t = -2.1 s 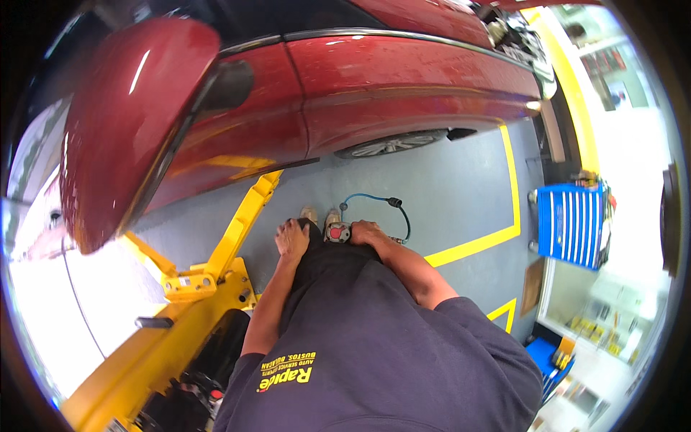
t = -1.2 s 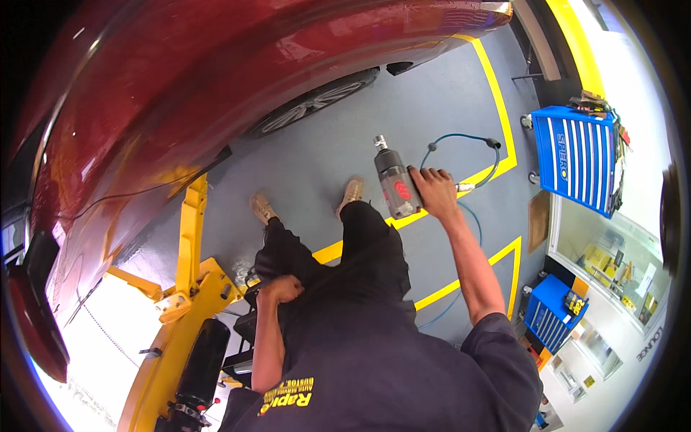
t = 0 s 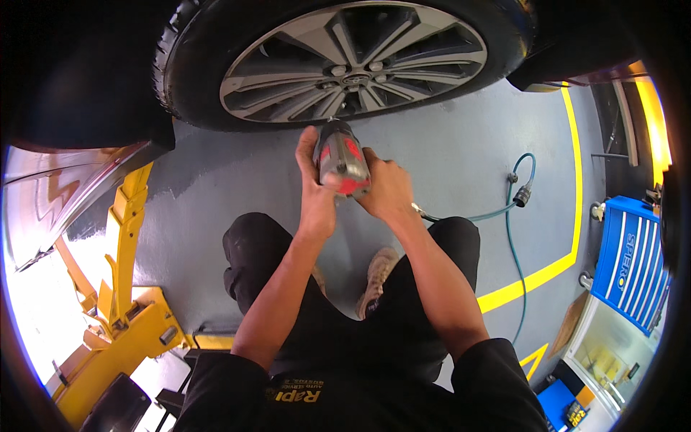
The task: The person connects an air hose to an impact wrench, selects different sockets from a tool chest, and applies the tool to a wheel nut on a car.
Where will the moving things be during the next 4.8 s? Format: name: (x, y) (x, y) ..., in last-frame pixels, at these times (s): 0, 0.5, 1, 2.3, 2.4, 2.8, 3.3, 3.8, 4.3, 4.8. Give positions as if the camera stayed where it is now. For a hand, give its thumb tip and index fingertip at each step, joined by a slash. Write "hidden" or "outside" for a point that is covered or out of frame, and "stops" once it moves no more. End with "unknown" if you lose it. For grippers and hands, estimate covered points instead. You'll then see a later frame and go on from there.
grey and red air impact wrench: (342, 161) (346, 154) (341, 147) (349, 147) (347, 148) (350, 140) (356, 177) (348, 320) (477, 380) hidden
blue air hose with metal coupler: (520, 198) (493, 204) (491, 194) (489, 194) (482, 201) (492, 191) (500, 219) (508, 260) outside outside
chrome socket: (333, 119) (333, 88) (332, 86) (334, 82) (333, 84) (338, 81) (330, 122) (310, 302) hidden hidden
left hand: (330, 161)/(319, 135) (325, 98)/(352, 101) (322, 89)/(347, 92) (326, 88)/(350, 96) (325, 88)/(347, 94) (331, 85)/(349, 88) (320, 131)/(329, 134) (301, 330)/(320, 316) outside outside
right hand: (358, 181)/(364, 159) (358, 158)/(371, 143) (354, 154)/(363, 124) (354, 154)/(368, 141) (352, 153)/(367, 141) (356, 148)/(371, 134) (347, 189)/(361, 161) (379, 315)/(368, 291) (503, 383)/(510, 382) outside

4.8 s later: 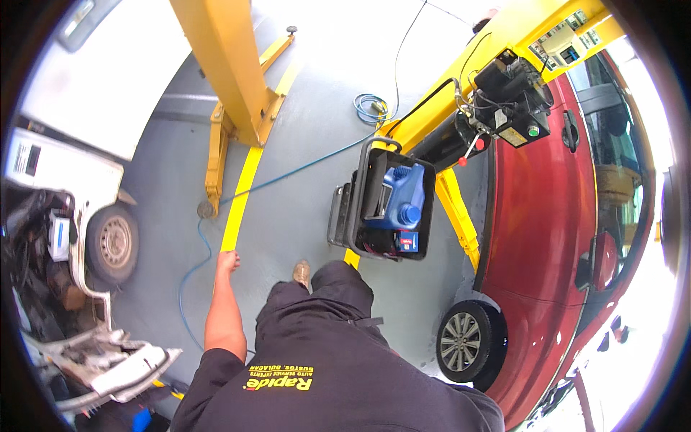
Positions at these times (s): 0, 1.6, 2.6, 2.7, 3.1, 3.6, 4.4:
grey and red air impact wrench: hidden (370, 109) (366, 94) (366, 95) (366, 95) (358, 90) (364, 75)
blue air hose with metal coupler: (199, 265) (364, 120) (388, 120) (388, 122) (386, 124) (370, 127) (348, 109)
small metal can with black end: hidden (396, 79) (396, 97) (400, 107) (400, 130) stops
left hand: (236, 249)/(239, 251) (375, 68)/(373, 71) (392, 102)/(393, 100) (395, 109)/(397, 109) (394, 124)/(399, 128) (421, 71)/(423, 74) unknown
right hand: (368, 342)/(368, 345) (364, 103)/(364, 113) (365, 94)/(367, 100) (364, 95)/(366, 100) (364, 94)/(365, 100) (354, 91)/(356, 95) (358, 75)/(359, 81)

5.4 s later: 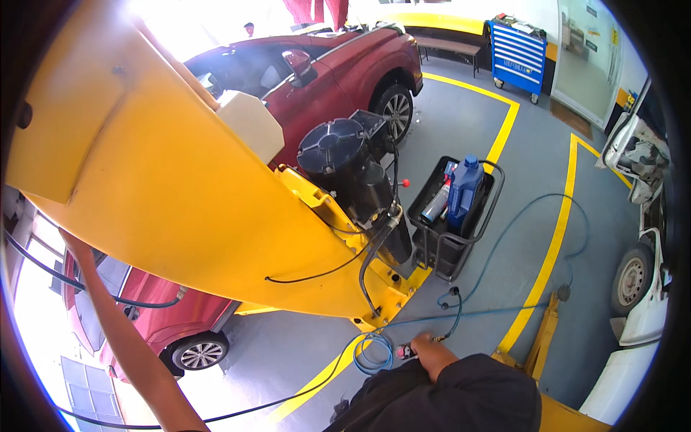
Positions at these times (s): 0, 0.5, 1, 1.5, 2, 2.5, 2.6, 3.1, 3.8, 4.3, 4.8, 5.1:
grey and red air impact wrench: (405, 351) (417, 340) (430, 345) (479, 328) (549, 261) (555, 167) (551, 156) (521, 126) (492, 91) (473, 82) (456, 73) (450, 72)
blue air hose with metal coupler: (455, 292) (482, 270) (521, 304) (547, 292) (591, 273) (588, 194) (585, 185) (565, 142) hidden hidden hidden hidden
left hand: (77, 213)/(70, 207) (96, 206)/(92, 202) (132, 308)/(130, 296) (446, 317)/(445, 318) (555, 274)/(555, 247) (565, 171)/(550, 151) (562, 161)/(549, 138) (529, 115)/(515, 114) (498, 81)/(486, 82) (480, 72)/(466, 73) (463, 65)/(451, 62) (452, 62)/(444, 66)
right hand: (416, 351)/(418, 345) (430, 344)/(434, 335) (440, 353)/(443, 347) (488, 333)/(491, 326) (544, 273)/(548, 268) (558, 184)/(561, 179) (555, 171)/(557, 168) (526, 136)/(528, 140) (499, 100)/(499, 101) (481, 91)/(480, 92) (463, 81)/(464, 82) (459, 79)/(459, 80)

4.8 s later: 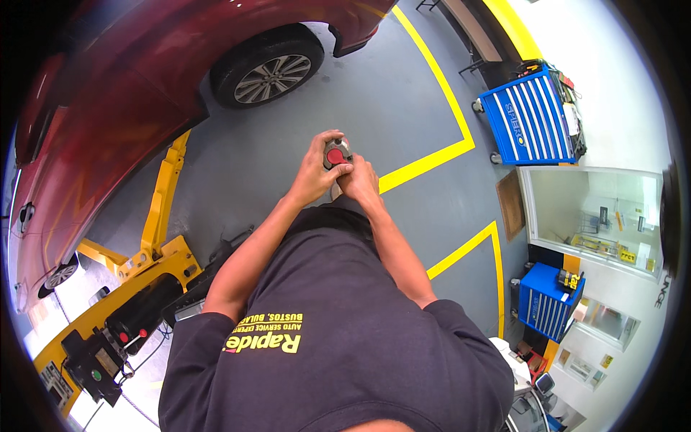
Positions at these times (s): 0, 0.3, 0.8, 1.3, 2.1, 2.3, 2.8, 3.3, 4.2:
grey and red air impact wrench: (337, 156) (331, 140) (318, 166) (304, 166) (308, 148) (306, 153) (342, 127) (357, 148) (435, 211)
blue air hose with metal coupler: hidden hidden (404, 194) (401, 181) (396, 163) (410, 185) (402, 237) (349, 293) (401, 334)
chrome socket: hidden hidden (303, 132) (288, 133) (293, 115) (297, 122) (360, 105) (385, 141) (480, 190)
left hand: (354, 167)/(341, 134) (340, 142)/(329, 122) (302, 132)/(316, 133) (286, 133)/(301, 136) (288, 117)/(300, 121) (290, 122)/(300, 125) (355, 105)/(359, 114) (384, 139)/(378, 150) (446, 186)/(443, 208)
right hand: (343, 169)/(350, 164) (340, 158)/(346, 152) (336, 182)/(339, 158) (318, 182)/(321, 160) (329, 159)/(325, 139) (327, 159)/(326, 141) (352, 145)/(363, 139) (346, 160)/(363, 163) (422, 209)/(441, 216)

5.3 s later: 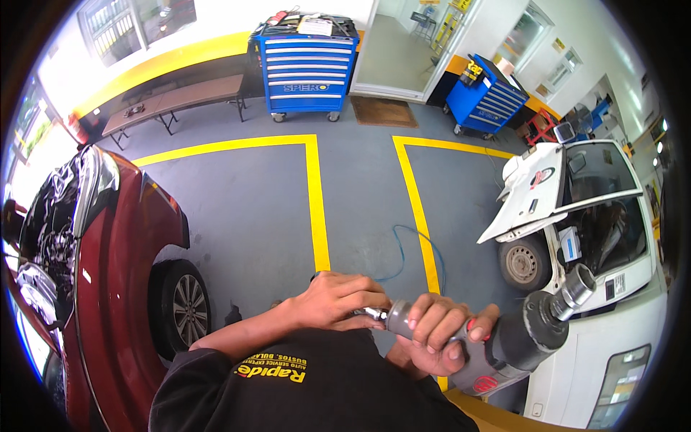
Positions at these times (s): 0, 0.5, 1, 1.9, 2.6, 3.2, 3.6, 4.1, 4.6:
grey and red air impact wrench: (502, 348) (393, 382) (353, 374) (511, 426) (474, 388) (402, 368) (386, 370) (299, 334) (262, 268)
blue air hose with metal coupler: (399, 268) (320, 299) (367, 305) (405, 308) (473, 260) (526, 269) (549, 302) (508, 382) (366, 389)
chrome socket: (574, 289) (488, 274) (257, 195) (554, 395) (487, 372) hidden hidden hidden hidden
left hand: (381, 326)/(386, 304) (294, 342)/(293, 321) (236, 348)/(246, 342) (418, 208)/(418, 206) (499, 186)/(491, 182) (541, 230)/(539, 226) (579, 258)/(575, 255) (526, 374)/(517, 381) (324, 356)/(328, 362)
right hand: (456, 349)/(478, 328) (320, 381)/(337, 358) (272, 408)/(274, 375) (508, 408)/(515, 397) (468, 378)/(469, 378) (400, 356)/(396, 357) (384, 358)/(381, 357) (300, 321)/(294, 319) (269, 259)/(268, 254)

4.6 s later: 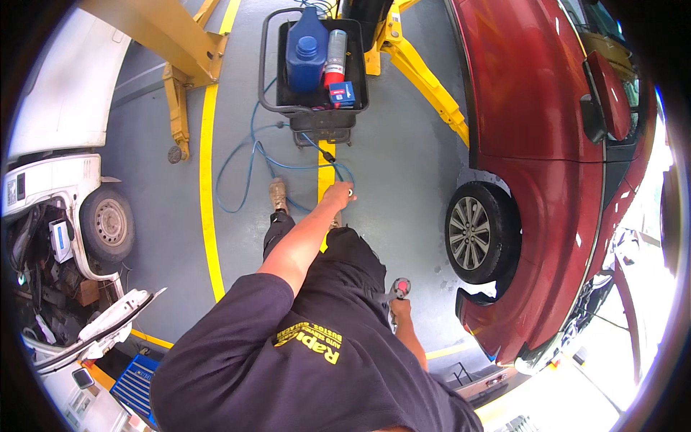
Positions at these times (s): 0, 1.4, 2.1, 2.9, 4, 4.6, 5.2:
grey and red air impact wrench: (399, 291) (294, 254) (186, 390) outside outside outside outside
blue air hose with metal coupler: (308, 140) (236, 191) stops
chrome socket: hidden hidden (195, 401) outside outside hidden hidden
left hand: (353, 200)/(347, 188) (280, 372)/(284, 369) (198, 404)/(194, 398) outside outside outside outside
right hand: (392, 301)/(392, 304) (288, 266)/(288, 263) (192, 386)/(189, 384) outside outside outside outside

